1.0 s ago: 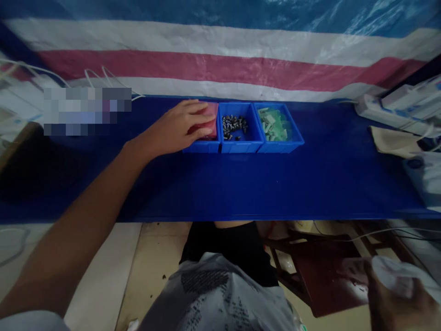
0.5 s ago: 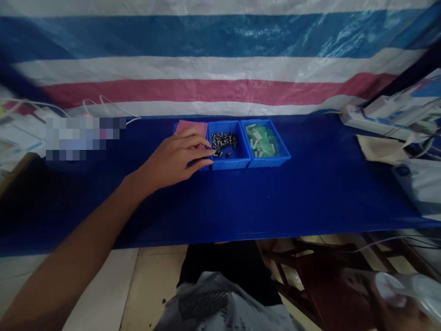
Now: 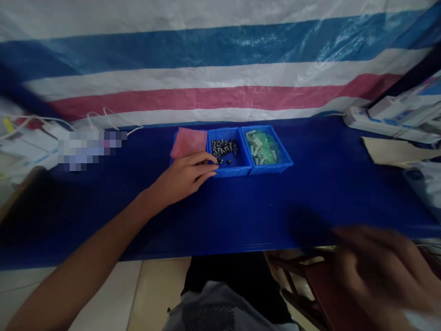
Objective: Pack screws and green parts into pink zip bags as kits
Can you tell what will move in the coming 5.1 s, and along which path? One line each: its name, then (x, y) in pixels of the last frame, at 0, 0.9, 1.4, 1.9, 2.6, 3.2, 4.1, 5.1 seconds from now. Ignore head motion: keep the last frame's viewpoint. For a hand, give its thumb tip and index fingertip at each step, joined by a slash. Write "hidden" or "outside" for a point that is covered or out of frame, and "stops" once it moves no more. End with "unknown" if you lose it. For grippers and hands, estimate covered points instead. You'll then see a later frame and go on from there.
left hand: (215, 172)/(219, 170) (214, 170)/(220, 167) (215, 169)/(220, 167) (213, 167)/(218, 166) (206, 159)/(212, 162) (215, 171)/(217, 166) (208, 169)/(220, 168) (165, 129)/(176, 127)
right hand: (321, 236)/(322, 224) (291, 203)/(265, 204) (304, 221)/(273, 217) (276, 211)/(296, 220) (294, 228)/(291, 253) (241, 171)/(237, 162) (239, 169)/(238, 166) (181, 127)/(182, 131)

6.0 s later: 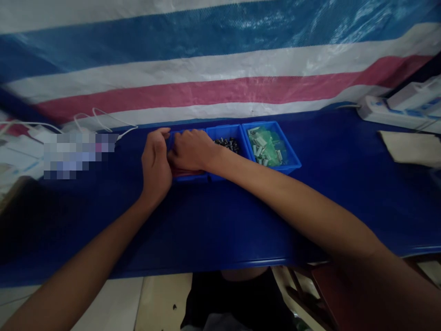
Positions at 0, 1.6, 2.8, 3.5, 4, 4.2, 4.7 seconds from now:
stack of pink zip bags: hidden (245, 220) (240, 209) (236, 206) (212, 203) (207, 208) (209, 207)
left hand: (158, 135)/(171, 133) (200, 162)/(202, 150) (210, 174)/(216, 164) (216, 207)/(213, 217) (210, 210)/(191, 194) (204, 213)/(182, 180) (199, 210)/(184, 181)

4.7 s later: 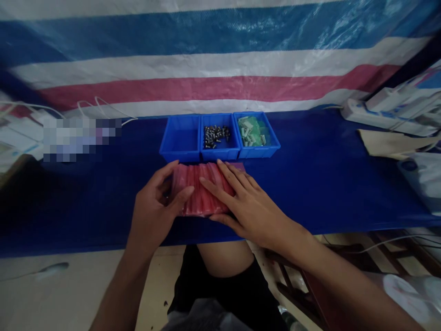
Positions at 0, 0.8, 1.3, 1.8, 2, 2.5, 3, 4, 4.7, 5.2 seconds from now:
stack of pink zip bags: (202, 189) (190, 192) (203, 188) (218, 183) (223, 183) (206, 182) (212, 184) (224, 182) (222, 169) (216, 172)
left hand: (192, 184)/(180, 163) (181, 183)/(169, 163) (193, 199)/(196, 166) (232, 207)/(224, 164) (238, 206)/(235, 170) (262, 205)/(248, 167) (270, 202)/(261, 168) (227, 201)/(224, 179) (190, 200)/(194, 174) (188, 200)/(197, 183)
right hand: (210, 215)/(199, 179) (197, 214)/(175, 175) (205, 224)/(199, 169) (256, 199)/(247, 178) (264, 200)/(252, 180) (274, 195)/(265, 180) (272, 197)/(260, 174) (257, 199)/(248, 184) (206, 208)/(193, 188) (213, 199)/(199, 191)

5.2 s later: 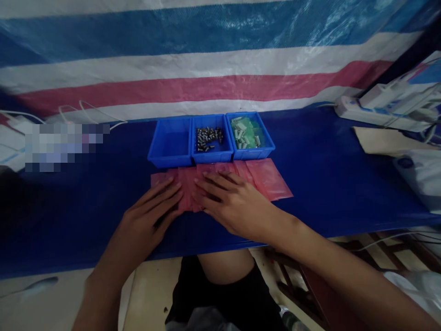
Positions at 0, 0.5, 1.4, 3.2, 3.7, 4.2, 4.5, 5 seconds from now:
stack of pink zip bags: (210, 177) (215, 185) (222, 182) (217, 184) stops
handful of small black screws: hidden hidden hidden hidden hidden (211, 139) (215, 134) (205, 170)
left hand: (179, 209)/(189, 190) (181, 204)/(180, 193) (224, 204)/(223, 183) (198, 140)/(191, 146) (197, 154)/(195, 148) (193, 159)/(198, 149) (189, 158)/(198, 149) (187, 158)/(199, 152)
right hand: (206, 206)/(192, 198) (261, 195)/(255, 177) (264, 198)/(253, 185) (195, 121)/(208, 138) (207, 152)/(207, 155) (211, 144)/(208, 147) (216, 141)/(213, 146) (205, 163)/(220, 166)

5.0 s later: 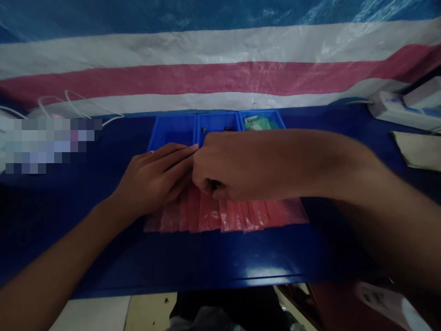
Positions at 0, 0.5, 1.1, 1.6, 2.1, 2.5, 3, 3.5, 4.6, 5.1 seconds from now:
handful of small black screws: hidden hidden (211, 151) (214, 170) (209, 182) (209, 182) (209, 182) (209, 182) hidden hidden
handful of small black screws: hidden hidden hidden hidden hidden hidden hidden (207, 149) (218, 179) (219, 187)
left hand: (191, 171)/(206, 162) (192, 168)/(203, 162) (196, 166)/(200, 162) (184, 162)/(197, 153) (193, 167)/(203, 159) (194, 167)/(201, 159) (193, 166)/(203, 159) (192, 167)/(204, 159) (189, 165)/(199, 163) (192, 167)/(205, 160)
right hand: (215, 181)/(237, 192) (229, 124)/(218, 139) (218, 154)/(219, 162) (222, 172)/(224, 181) (232, 134)/(217, 144) (225, 153)/(224, 165) (222, 135)/(207, 138) (212, 157)/(209, 162) (214, 173)/(226, 191) (226, 132)/(210, 141)

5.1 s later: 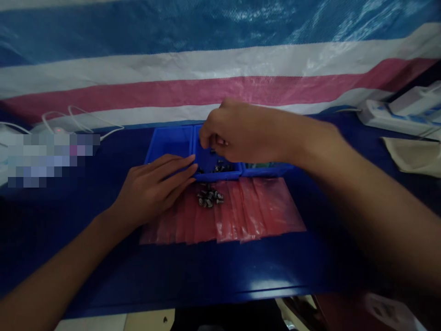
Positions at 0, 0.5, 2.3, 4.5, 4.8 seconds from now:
right hand: (221, 143)/(206, 151) (220, 156)/(214, 168) unknown

